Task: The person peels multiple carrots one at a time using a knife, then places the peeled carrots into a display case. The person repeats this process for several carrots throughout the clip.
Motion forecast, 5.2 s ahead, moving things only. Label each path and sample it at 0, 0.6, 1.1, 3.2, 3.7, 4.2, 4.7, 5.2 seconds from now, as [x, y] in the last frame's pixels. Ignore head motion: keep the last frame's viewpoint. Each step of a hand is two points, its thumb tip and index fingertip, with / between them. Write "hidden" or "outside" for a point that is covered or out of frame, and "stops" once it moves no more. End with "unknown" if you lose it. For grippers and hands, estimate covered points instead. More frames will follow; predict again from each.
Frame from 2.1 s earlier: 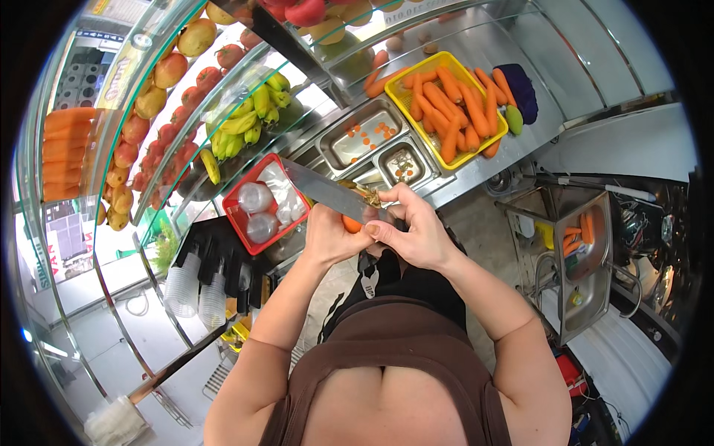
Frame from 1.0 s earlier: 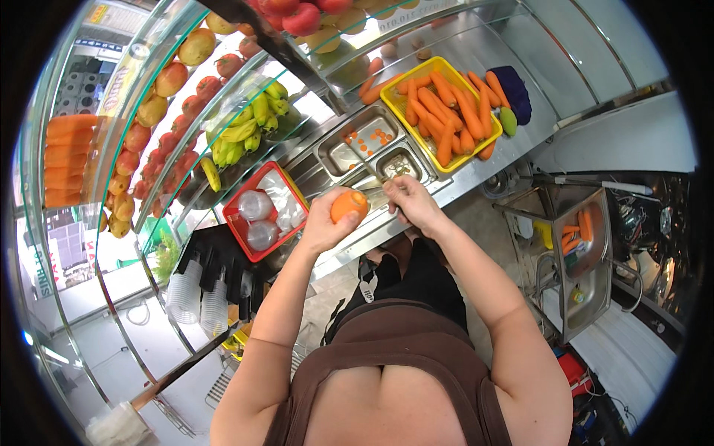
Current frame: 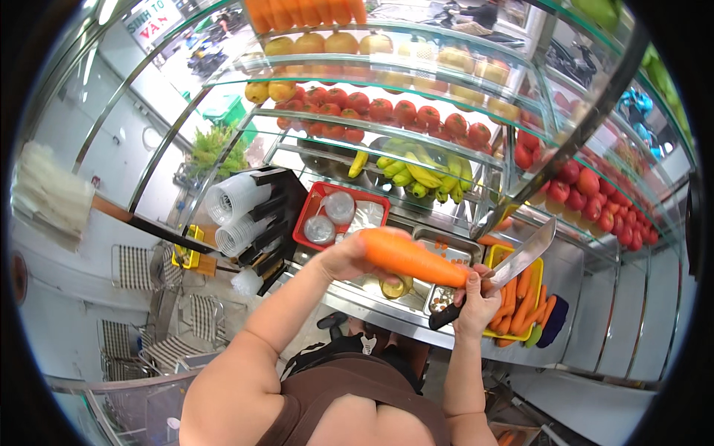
kitchen knife with black handle: [508, 268] [471, 270] [455, 280] [428, 252] [423, 260] [427, 263] [436, 252] [437, 144]
large thick carrot: [413, 259] [343, 53] [356, 79] [415, 283] [419, 280] [397, 283] [362, 291] [315, 196]
small carrot tip piece: hidden hidden hidden [458, 270] [443, 273] [442, 274] [445, 252] hidden
left hand: [360, 235]/[410, 237] [345, 34]/[350, 30] [372, 66]/[368, 52] [440, 278]/[442, 275] [429, 281]/[424, 279] [412, 275]/[407, 283] [376, 276]/[379, 286] [296, 172]/[330, 183]
right hand: [475, 273]/[476, 266] [457, 285]/[449, 275] [459, 295]/[448, 277] [445, 285]/[454, 263] [436, 286]/[438, 268] [436, 275]/[436, 277] [441, 256]/[454, 260] [440, 145]/[456, 138]

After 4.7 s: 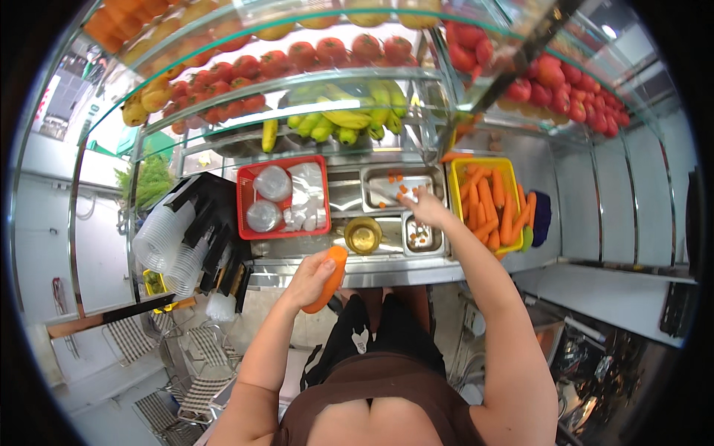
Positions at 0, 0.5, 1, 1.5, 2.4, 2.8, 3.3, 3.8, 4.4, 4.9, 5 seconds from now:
kitchen knife with black handle: [393, 193] [350, 74] stops
large thick carrot: [327, 281] [193, 224] [152, 72] outside outside outside outside outside stops
left hand: [334, 259]/[343, 266] [173, 201]/[222, 189] [96, 70]/[140, 30] outside outside outside outside outside stops
right hand: [400, 198]/[416, 195] [354, 74]/[371, 60] [152, 162]/[183, 36] outside outside outside outside outside outside outside outside

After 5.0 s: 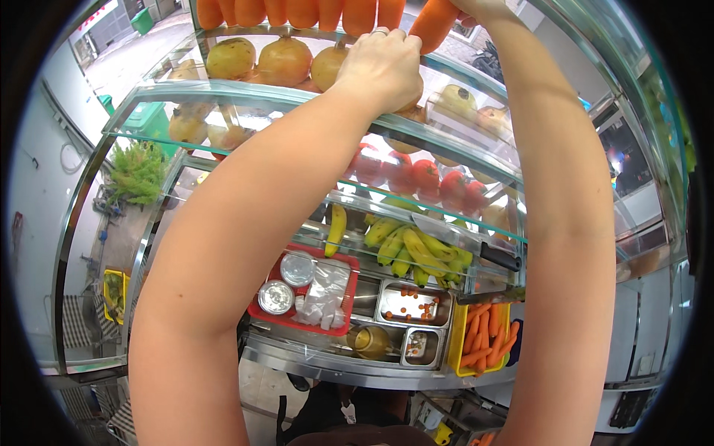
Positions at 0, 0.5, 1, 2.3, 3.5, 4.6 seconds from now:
large thick carrot: [436, 20] [429, 12] [431, 12] outside hidden hidden
slender carrot: hidden hidden hidden hidden [507, 334] [502, 316]
left hand: [408, 63]/[409, 49] [408, 66]/[410, 58] [409, 64]/[405, 55] [392, 61]/[391, 52] [333, 424]/[317, 403] [344, 423]/[337, 420]
right hand: outside outside outside [412, 43]/[433, 37] [376, 440]/[387, 440] [506, 327]/[505, 326]

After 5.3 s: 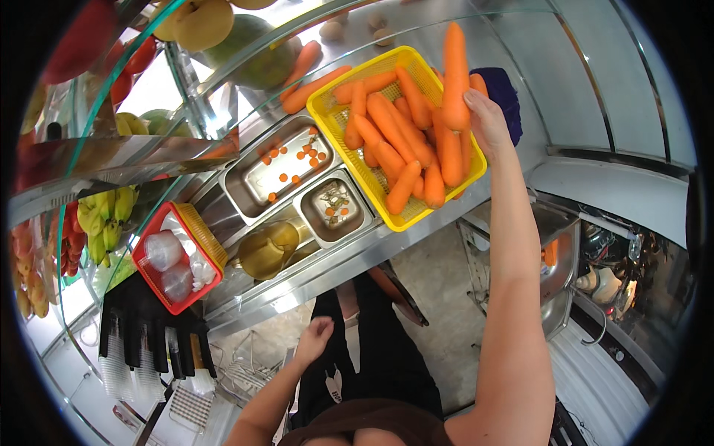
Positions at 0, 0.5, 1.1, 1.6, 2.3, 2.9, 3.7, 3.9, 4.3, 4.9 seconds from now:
kitchen knife with black handle: [76, 153] [76, 153] [76, 153] [76, 153] [76, 153] [76, 153] [76, 153] [76, 153] [74, 159] [68, 171]
long tapered carrot: hidden hidden hidden [422, 131] [431, 139] [404, 131] [151, 390] [106, 435] hidden hidden
slender carrot: [455, 76] [437, 88] [429, 84] [429, 84] [429, 84] [429, 84] hidden hidden hidden hidden
left hand: [331, 326]/[329, 320] [350, 299]/[350, 293] [350, 315]/[348, 308] [345, 319]/[343, 314] [341, 322]/[340, 317] [336, 310]/[336, 302] [121, 366]/[134, 354] [81, 412]/[80, 399] unknown
right hand: [466, 96]/[457, 89] [443, 109]/[454, 87] [388, 129]/[415, 88] [427, 84]/[438, 63] [398, 131]/[397, 117] [411, 129]/[430, 126] [37, 235]/[20, 228] [70, 167]/[66, 162] [80, 164]/[64, 160] [76, 174]/[59, 170]

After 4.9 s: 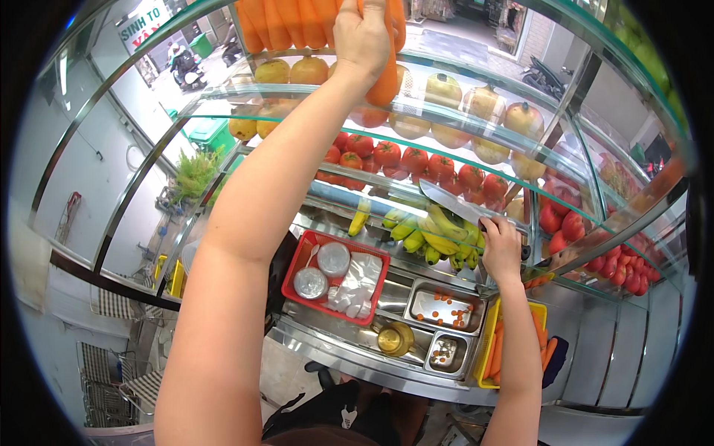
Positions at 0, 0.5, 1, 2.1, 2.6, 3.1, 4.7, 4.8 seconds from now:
kitchen knife with black handle: [466, 212] [464, 212] [467, 215] [467, 197] [467, 197] [467, 197] [480, 224] [477, 266]
long tapered carrot: [382, 56] [418, 33] [414, 28] [435, 85] [464, 30] [429, 23] [425, 353] [433, 365]
left hand: outside/[389, 4] outside outside [387, 48]/[397, 50] [421, 43]/[416, 50] [424, 60]/[415, 38] [425, 355]/[436, 340] [437, 368]/[440, 351]
right hand: [486, 235]/[484, 218] [485, 237]/[483, 220] [486, 239]/[484, 224] [460, 186]/[509, 149] [482, 10]/[482, 15] outside [481, 246]/[485, 224] [477, 304]/[485, 278]

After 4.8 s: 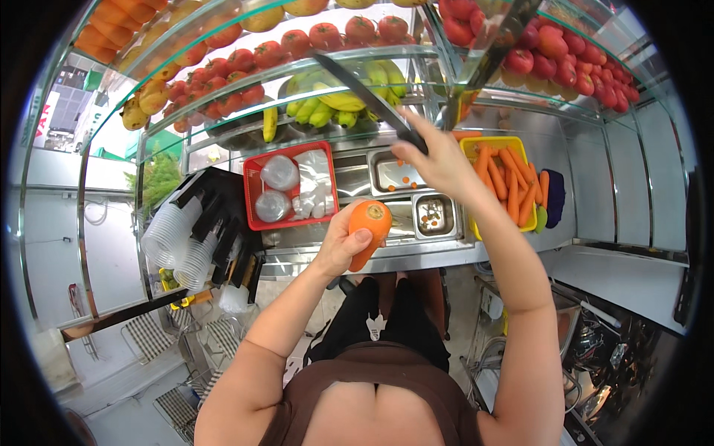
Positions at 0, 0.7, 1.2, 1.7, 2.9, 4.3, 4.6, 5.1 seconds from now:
kitchen knife with black handle: [371, 103] [468, 234] [485, 250] [492, 249] [366, 33] [446, 210] [452, 209] [454, 206]
long tapered carrot: [367, 232] [452, 230] [471, 243] [449, 254] [209, 125] [409, 215] [410, 219] [409, 226]
left hand: [367, 233]/[381, 213] [456, 248]/[454, 229] [473, 260]/[469, 239] [469, 253]/[465, 244] [162, 115]/[192, 90] [407, 204]/[412, 205] [410, 211]/[414, 211] [406, 214]/[410, 216]
right hand: [402, 145]/[400, 115] [478, 281]/[487, 239] [490, 294]/[501, 247] [497, 291]/[505, 248] [380, 48]/[392, 32] [440, 245]/[454, 219] [447, 242]/[455, 225] [446, 229]/[448, 217]

